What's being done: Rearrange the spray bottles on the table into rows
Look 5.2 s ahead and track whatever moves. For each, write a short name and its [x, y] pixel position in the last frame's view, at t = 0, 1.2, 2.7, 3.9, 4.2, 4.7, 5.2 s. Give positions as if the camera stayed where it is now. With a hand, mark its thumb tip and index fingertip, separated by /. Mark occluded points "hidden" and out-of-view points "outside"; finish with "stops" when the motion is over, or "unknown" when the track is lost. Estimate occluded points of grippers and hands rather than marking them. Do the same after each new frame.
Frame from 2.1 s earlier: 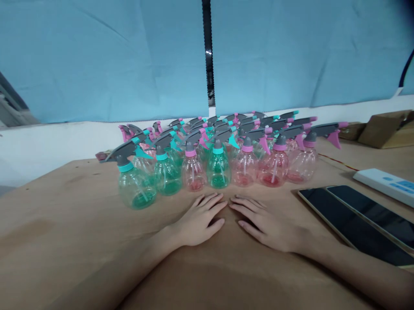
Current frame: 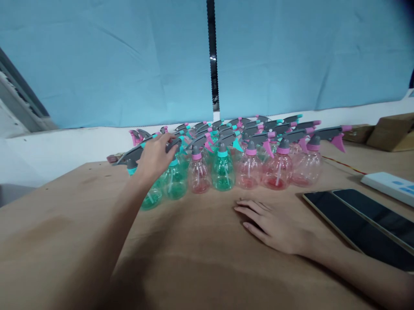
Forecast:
green spray bottle: [173, 173] [223, 195] stops
left hand: [178, 146]/[178, 140] [229, 163]/[224, 154] [237, 175]/[240, 172] [230, 173]/[240, 163] [227, 172]/[234, 171] [231, 173]/[241, 161] [232, 173]/[242, 164]

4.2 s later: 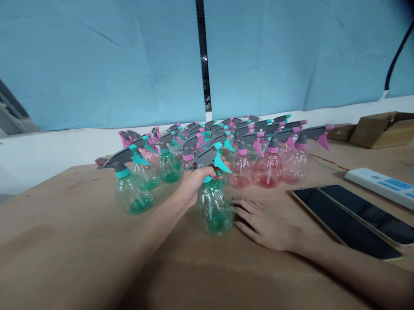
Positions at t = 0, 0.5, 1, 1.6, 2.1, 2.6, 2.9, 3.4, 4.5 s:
green spray bottle: [213, 197] [214, 198] [213, 199] [211, 193] [211, 195] [177, 190] [163, 188] [164, 174] [166, 174]
left hand: [217, 173]/[224, 172] [221, 174]/[231, 162] [222, 174]/[232, 165] [213, 170]/[220, 166] [216, 171]/[223, 166] unknown

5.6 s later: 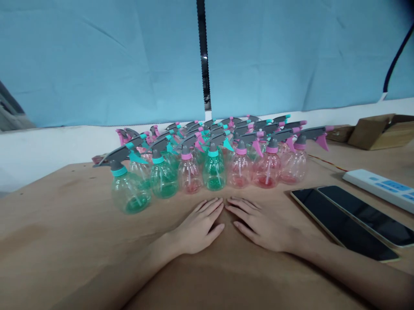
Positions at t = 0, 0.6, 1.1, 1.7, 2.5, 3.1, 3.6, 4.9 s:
pink spray bottle: [190, 170] [190, 170] [190, 170] [190, 170] [190, 169] [196, 199] [208, 203] [216, 202]

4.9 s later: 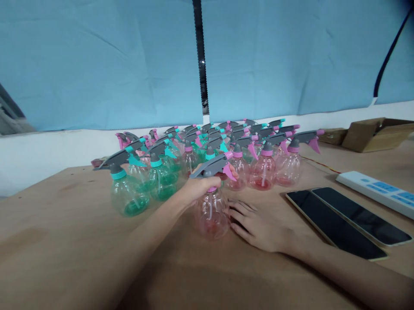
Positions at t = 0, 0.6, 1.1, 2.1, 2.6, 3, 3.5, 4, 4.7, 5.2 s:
pink spray bottle: [212, 204] [212, 203] [212, 202] [211, 201] [211, 204] [211, 201] [210, 200] [197, 199] [184, 182] [186, 173]
left hand: [222, 186]/[235, 168] [222, 186]/[239, 169] [220, 182]/[234, 167] [221, 181]/[233, 165] [221, 183]/[226, 180] [218, 181]/[226, 173] [218, 181]/[231, 175] [206, 186]/[209, 181] [186, 197]/[186, 176] [191, 201]/[189, 178]

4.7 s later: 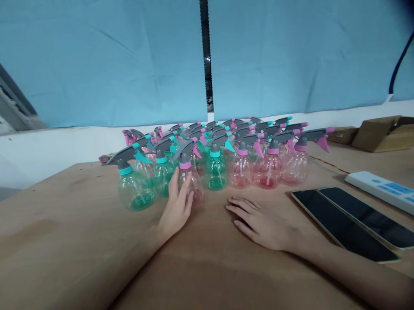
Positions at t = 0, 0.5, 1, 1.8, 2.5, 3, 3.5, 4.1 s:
pink spray bottle: [188, 178] [191, 170] stops
left hand: [191, 193]/[191, 172] [195, 197]/[194, 175] [215, 219]/[222, 202] [219, 221]/[223, 202] [219, 221]/[223, 202] [219, 221]/[224, 203] [219, 220]/[223, 202] [218, 217]/[224, 206]

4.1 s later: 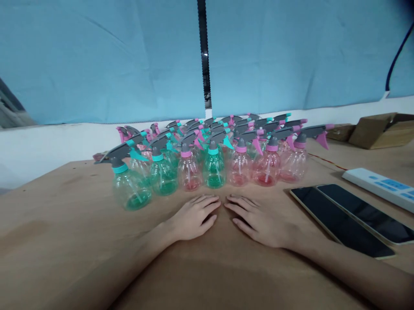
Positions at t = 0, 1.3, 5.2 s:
green spray bottle: [213, 164] [213, 189] [214, 196]
left hand: [216, 216]/[223, 204] [222, 158]/[221, 152] [221, 176]/[228, 172]
right hand: [235, 221]/[224, 206] [239, 212]/[234, 197] [240, 212]/[233, 198]

